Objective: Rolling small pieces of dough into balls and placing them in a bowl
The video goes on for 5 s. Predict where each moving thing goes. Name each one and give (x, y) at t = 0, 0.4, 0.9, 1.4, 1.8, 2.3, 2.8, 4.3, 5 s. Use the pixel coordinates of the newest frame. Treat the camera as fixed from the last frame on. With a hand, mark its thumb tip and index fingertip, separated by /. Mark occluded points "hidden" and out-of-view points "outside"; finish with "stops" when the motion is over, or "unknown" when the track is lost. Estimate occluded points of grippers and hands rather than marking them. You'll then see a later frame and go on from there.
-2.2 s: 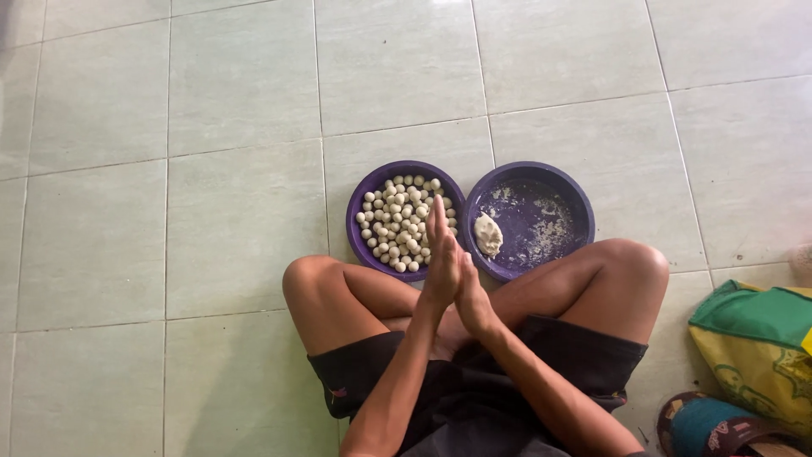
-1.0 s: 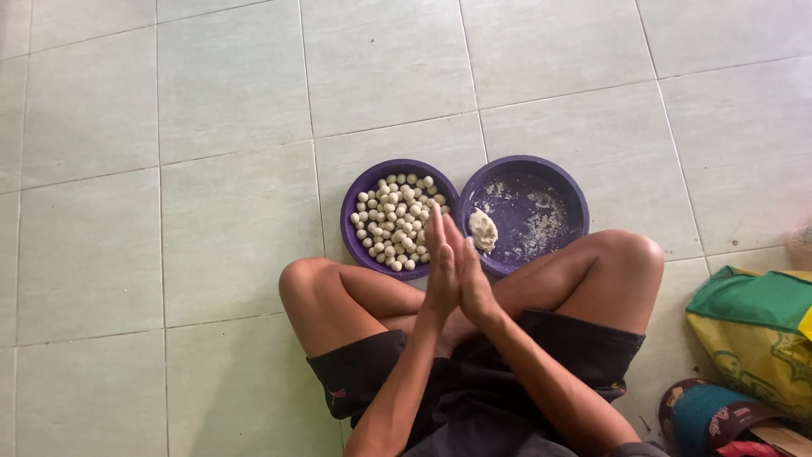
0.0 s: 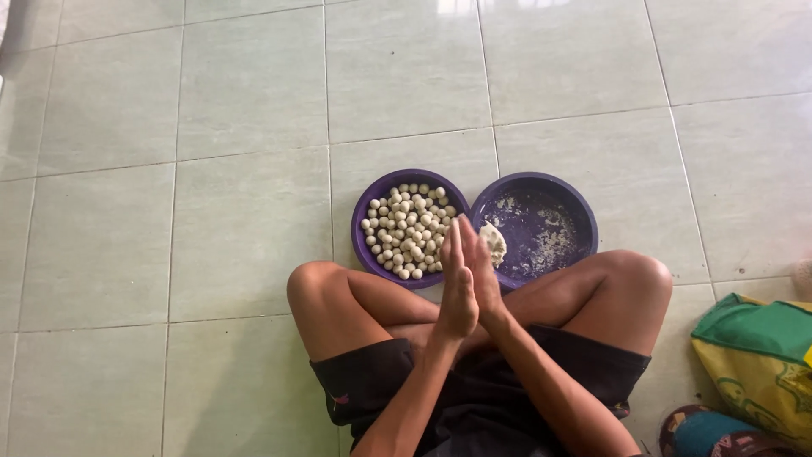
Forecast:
left hand: (461, 268)/(454, 223) (471, 270)/(464, 221) (465, 259)/(458, 215) (459, 257)/(451, 215) (454, 254)/(446, 214) (459, 261)/(451, 224) (463, 253)/(451, 218) (446, 240)/(445, 201) (457, 256)/(456, 212)

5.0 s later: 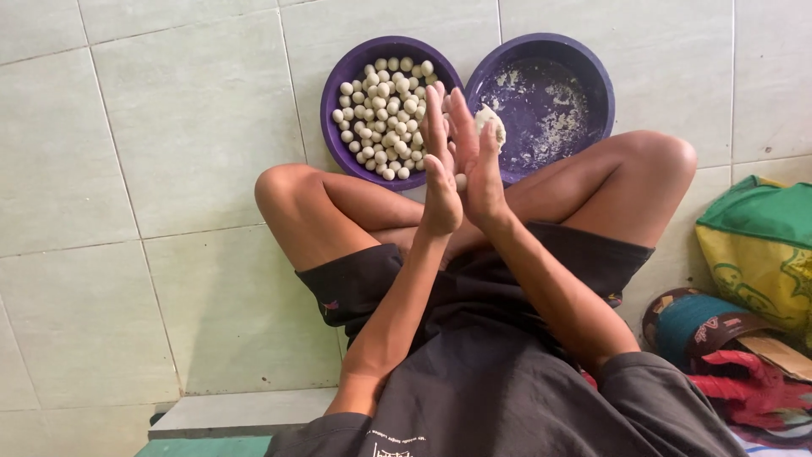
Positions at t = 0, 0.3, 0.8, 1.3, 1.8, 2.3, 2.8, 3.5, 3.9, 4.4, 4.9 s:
small white dough ball: (459, 183) (457, 180) (456, 183) (441, 150) (444, 149) hidden hidden hidden hidden hidden hidden
small white dough ball: hidden hidden hidden hidden hidden hidden hidden hidden hidden (498, 140) (440, 151)
left hand: (440, 153)/(439, 95) (437, 158)/(437, 98) (430, 164)/(429, 98) (382, 143)/(394, 119) (397, 142)/(408, 128) (409, 145)/(418, 134) (461, 142)/(471, 135) (485, 145)/(487, 132) (485, 148)/(490, 136) (480, 147)/(486, 137) (442, 161)/(439, 141)
right hand: (492, 127)/(455, 92) (495, 120)/(453, 83) (487, 128)/(445, 104) (445, 149)/(428, 129) (445, 131)/(436, 152) (459, 122)/(454, 122) (485, 154)/(505, 129) (496, 147)/(492, 140) (495, 144)/(503, 141) (499, 132)/(497, 124) (445, 151)/(446, 137)

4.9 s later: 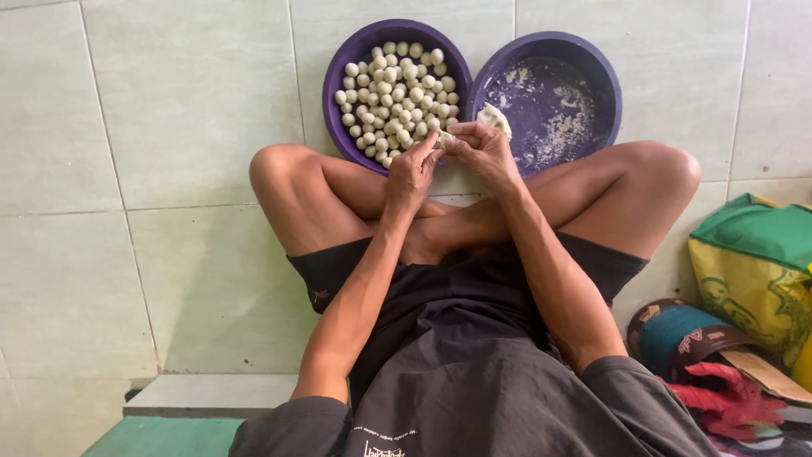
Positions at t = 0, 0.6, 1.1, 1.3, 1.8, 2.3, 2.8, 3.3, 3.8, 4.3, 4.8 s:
left hand: (445, 149)/(443, 128) (436, 152)/(436, 129) (441, 144)/(442, 132) (440, 143)/(444, 131) (444, 151)/(441, 126) (441, 143)/(441, 126) (450, 144)/(442, 136) (450, 142)/(447, 120) (426, 110)/(447, 85) (402, 109)/(417, 87) (443, 127)/(452, 106)
right hand: (449, 138)/(451, 125) (449, 138)/(447, 125) (444, 139)/(438, 133) (444, 138)/(444, 131) (444, 142)/(444, 143) (450, 136)/(443, 138) (444, 134)/(434, 134) (458, 125)/(452, 127) (435, 142)/(428, 144) (483, 117)/(463, 105) (490, 112)/(472, 100)

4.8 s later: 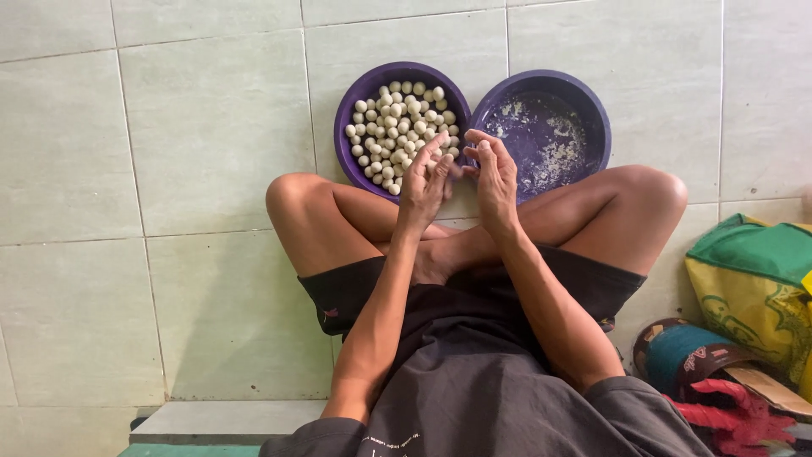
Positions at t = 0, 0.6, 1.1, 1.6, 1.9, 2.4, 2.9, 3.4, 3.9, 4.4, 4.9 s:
left hand: (443, 156)/(450, 137) (442, 172)/(443, 120) (452, 155)/(447, 116) (438, 156)/(438, 112) (439, 154)/(439, 107) (457, 182)/(455, 132) (452, 180)/(452, 126) (443, 171)/(442, 117) unknown
right hand: (485, 142)/(468, 132) (481, 135)/(466, 123) (482, 135)/(458, 116) (468, 154)/(439, 125) (467, 160)/(438, 132) (499, 134)/(467, 95) (479, 147)/(451, 109) (480, 138)/(448, 102) (485, 140)/(461, 103) (489, 148)/(466, 115) (475, 172)/(451, 139)

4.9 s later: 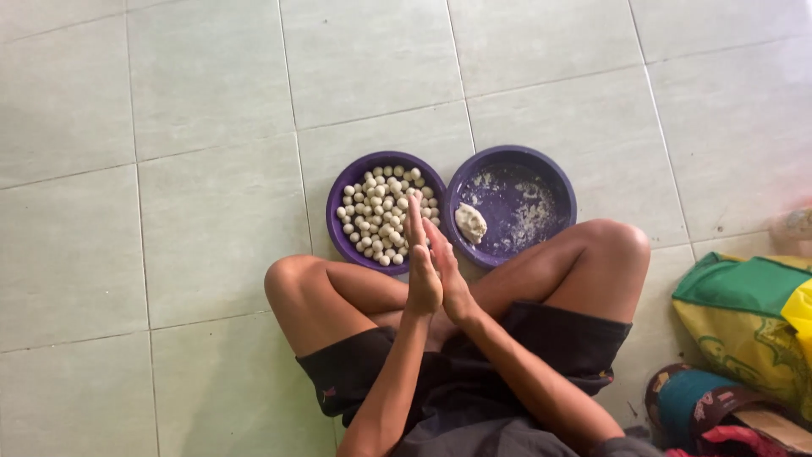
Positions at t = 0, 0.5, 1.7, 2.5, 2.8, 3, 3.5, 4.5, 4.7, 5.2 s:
small white dough ball: hidden hidden (431, 250) (433, 261) (426, 248) (434, 266) (427, 261) (427, 234) (424, 239) (417, 250)
right hand: (450, 241)/(427, 214) (474, 222)/(452, 189) (451, 227)/(427, 202) (457, 217)/(424, 205) (455, 229)/(418, 215) (454, 216)/(416, 205) (455, 219)/(412, 211) (436, 228)/(429, 225) (430, 230)/(425, 231) (422, 242)/(442, 263)

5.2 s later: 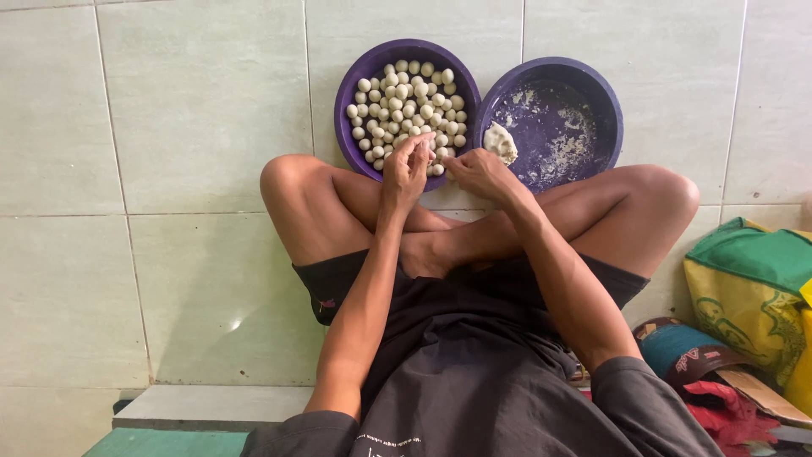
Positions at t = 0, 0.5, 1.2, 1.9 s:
left hand: (425, 143)/(435, 134) (436, 146)/(443, 140) (489, 168)/(503, 136) (498, 165)/(505, 138)
right hand: (444, 160)/(461, 187) (485, 157)/(481, 129) (498, 151)/(500, 143) (523, 140)/(523, 135)

